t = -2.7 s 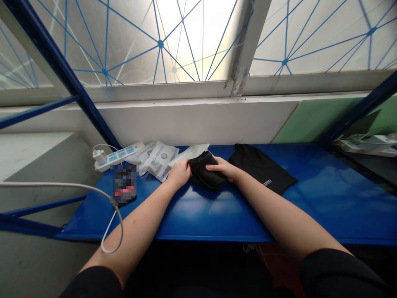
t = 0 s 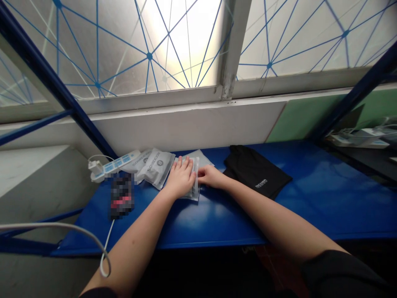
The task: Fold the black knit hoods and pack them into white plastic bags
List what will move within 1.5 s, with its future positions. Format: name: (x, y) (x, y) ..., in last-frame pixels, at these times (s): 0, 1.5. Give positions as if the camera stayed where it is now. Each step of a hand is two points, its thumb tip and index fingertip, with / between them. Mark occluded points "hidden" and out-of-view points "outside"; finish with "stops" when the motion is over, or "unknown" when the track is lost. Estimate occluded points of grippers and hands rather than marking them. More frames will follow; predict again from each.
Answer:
left hand: (194, 172)/(193, 160) (196, 175)/(201, 167)
right hand: (195, 181)/(197, 181) (203, 168)/(201, 166)

